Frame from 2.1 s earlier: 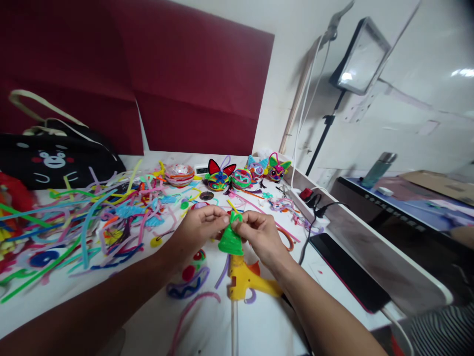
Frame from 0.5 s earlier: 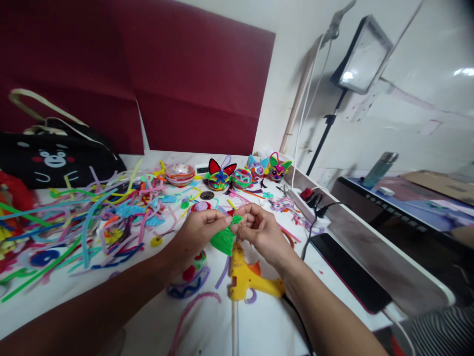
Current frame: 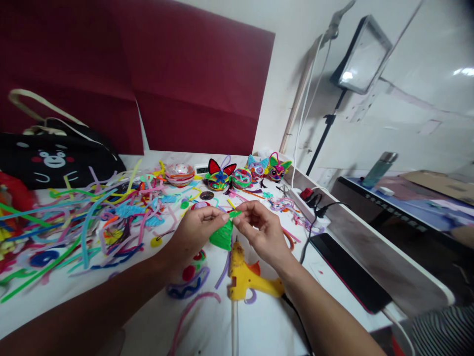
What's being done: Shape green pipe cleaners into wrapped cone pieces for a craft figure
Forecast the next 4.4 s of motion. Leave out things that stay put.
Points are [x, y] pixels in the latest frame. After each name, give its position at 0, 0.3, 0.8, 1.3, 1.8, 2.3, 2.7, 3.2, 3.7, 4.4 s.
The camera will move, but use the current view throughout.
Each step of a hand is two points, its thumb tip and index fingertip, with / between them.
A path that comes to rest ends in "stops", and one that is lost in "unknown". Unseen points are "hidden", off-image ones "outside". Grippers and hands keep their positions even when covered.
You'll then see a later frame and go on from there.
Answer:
green pipe cleaner cone: [224, 234] [224, 233] [225, 233] [225, 235] [225, 234] [225, 233] [226, 232] [224, 234] [220, 245] [220, 236]
left hand: [230, 217]/[229, 224] [231, 217]/[228, 223] [231, 217]/[229, 221] [233, 220]/[231, 228] [233, 220]/[231, 227] [230, 217]/[229, 224] [231, 217]/[230, 223] [234, 219]/[230, 222] [234, 225]/[228, 235] [227, 220]/[225, 224]
right hand: [233, 221]/[237, 213] [237, 219]/[237, 220] [232, 216]/[235, 223] [233, 216]/[236, 222] [233, 219]/[237, 225] [232, 219]/[234, 224] [236, 221]/[236, 221] [234, 221]/[235, 223] [233, 231]/[238, 227] [232, 226]/[232, 225]

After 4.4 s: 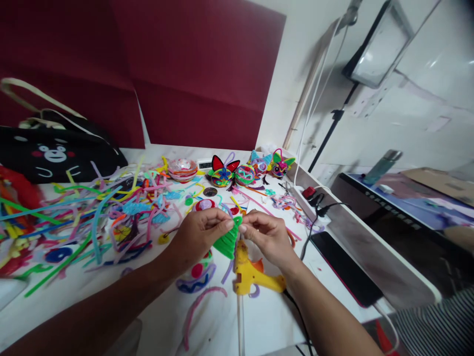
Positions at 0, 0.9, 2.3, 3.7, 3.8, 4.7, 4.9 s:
green pipe cleaner cone: [228, 239] [231, 238] [231, 228] [230, 235] [230, 235] [230, 231] [233, 226]
left hand: [235, 224]/[232, 227] [236, 222]/[232, 222] [233, 214]/[237, 221] [240, 223]/[239, 231] [239, 223]/[238, 231] [235, 218]/[237, 229] [236, 219]/[234, 227]
right hand: [239, 229]/[239, 228] [239, 228]/[239, 228] [242, 222]/[245, 224] [243, 223]/[240, 224] [242, 224]/[240, 224] [243, 218]/[242, 223] [247, 214]/[244, 218]

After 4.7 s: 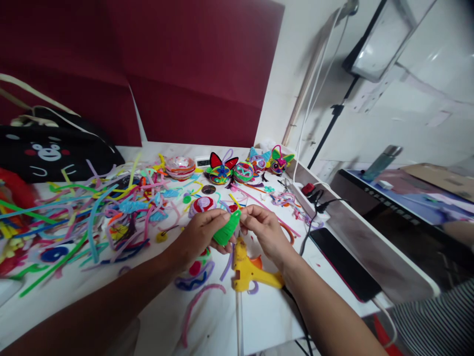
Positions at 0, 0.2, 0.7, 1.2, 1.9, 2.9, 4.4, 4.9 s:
green pipe cleaner cone: [228, 228] [231, 223] [236, 224] [235, 219] [239, 219] [235, 224] [237, 222] [239, 223]
left hand: [233, 215]/[235, 226] [234, 216]/[232, 224] [236, 219]/[236, 228] [234, 215]/[236, 222] [235, 215]/[233, 222] [233, 221]/[227, 224] [231, 227]/[226, 229] [235, 229]/[229, 233]
right hand: [241, 215]/[240, 221] [245, 211]/[242, 216] [245, 211]/[247, 217] [248, 208]/[247, 216] [241, 217]/[246, 222] [233, 233]/[240, 231] [233, 230]/[236, 221] [236, 230]/[236, 221]

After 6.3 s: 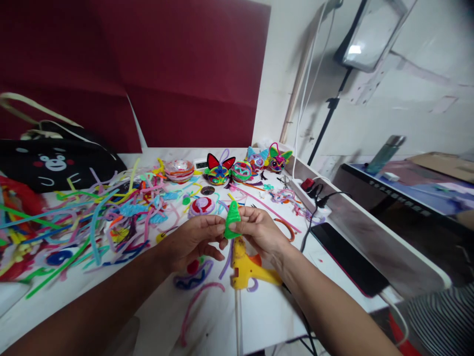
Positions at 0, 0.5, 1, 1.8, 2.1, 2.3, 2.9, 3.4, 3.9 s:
left hand: [228, 229]/[231, 232] [227, 224]/[230, 229] [228, 231]/[228, 236] [228, 224]/[224, 224] [227, 225]/[225, 226] [228, 225]/[226, 228] [222, 216]/[221, 221] stops

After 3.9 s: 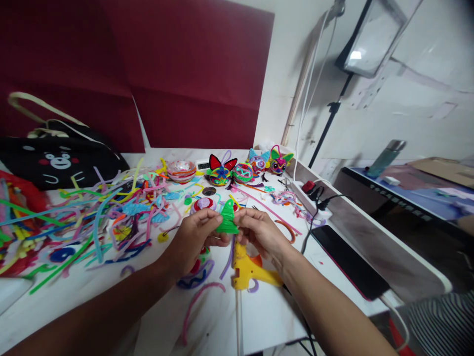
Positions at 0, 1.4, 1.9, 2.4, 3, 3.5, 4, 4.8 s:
green pipe cleaner cone: [227, 220] [223, 229] [220, 226] [220, 225] [224, 222] [228, 233] [226, 234] [223, 233]
left hand: [227, 217]/[223, 222] [223, 216]/[220, 222] [224, 217]/[216, 228] [226, 219]/[217, 228] [223, 218]/[222, 226] [227, 228]/[220, 241] [232, 227]/[225, 243] [227, 226]/[229, 232]
right hand: [235, 220]/[234, 221] [233, 230]/[230, 226] [231, 233]/[230, 230] [228, 231]/[229, 227] [229, 220]/[230, 222] [235, 219]/[236, 226] [233, 222]/[232, 220] [236, 220]/[232, 220]

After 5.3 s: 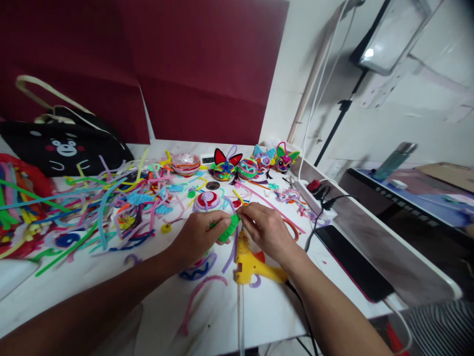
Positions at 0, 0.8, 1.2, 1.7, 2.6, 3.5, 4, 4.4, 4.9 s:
green pipe cleaner cone: [228, 227] [217, 203] [202, 188] [191, 189] [181, 200] [184, 205] [184, 206] [182, 203] [181, 201]
left hand: [233, 221]/[233, 231] [217, 200]/[222, 198] [206, 194]/[207, 184] [188, 192]/[195, 182] [186, 193]/[185, 196] [188, 198]/[186, 204] [188, 198]/[186, 205] [186, 194]/[185, 203] [184, 191]/[187, 196]
right hand: [240, 217]/[234, 218] [246, 203]/[241, 204] [244, 206]/[241, 206] [243, 208]/[240, 210] [245, 205]/[243, 208] [210, 179]/[203, 181] [196, 186]/[196, 188] [203, 178]/[202, 178] [202, 171]/[204, 172]

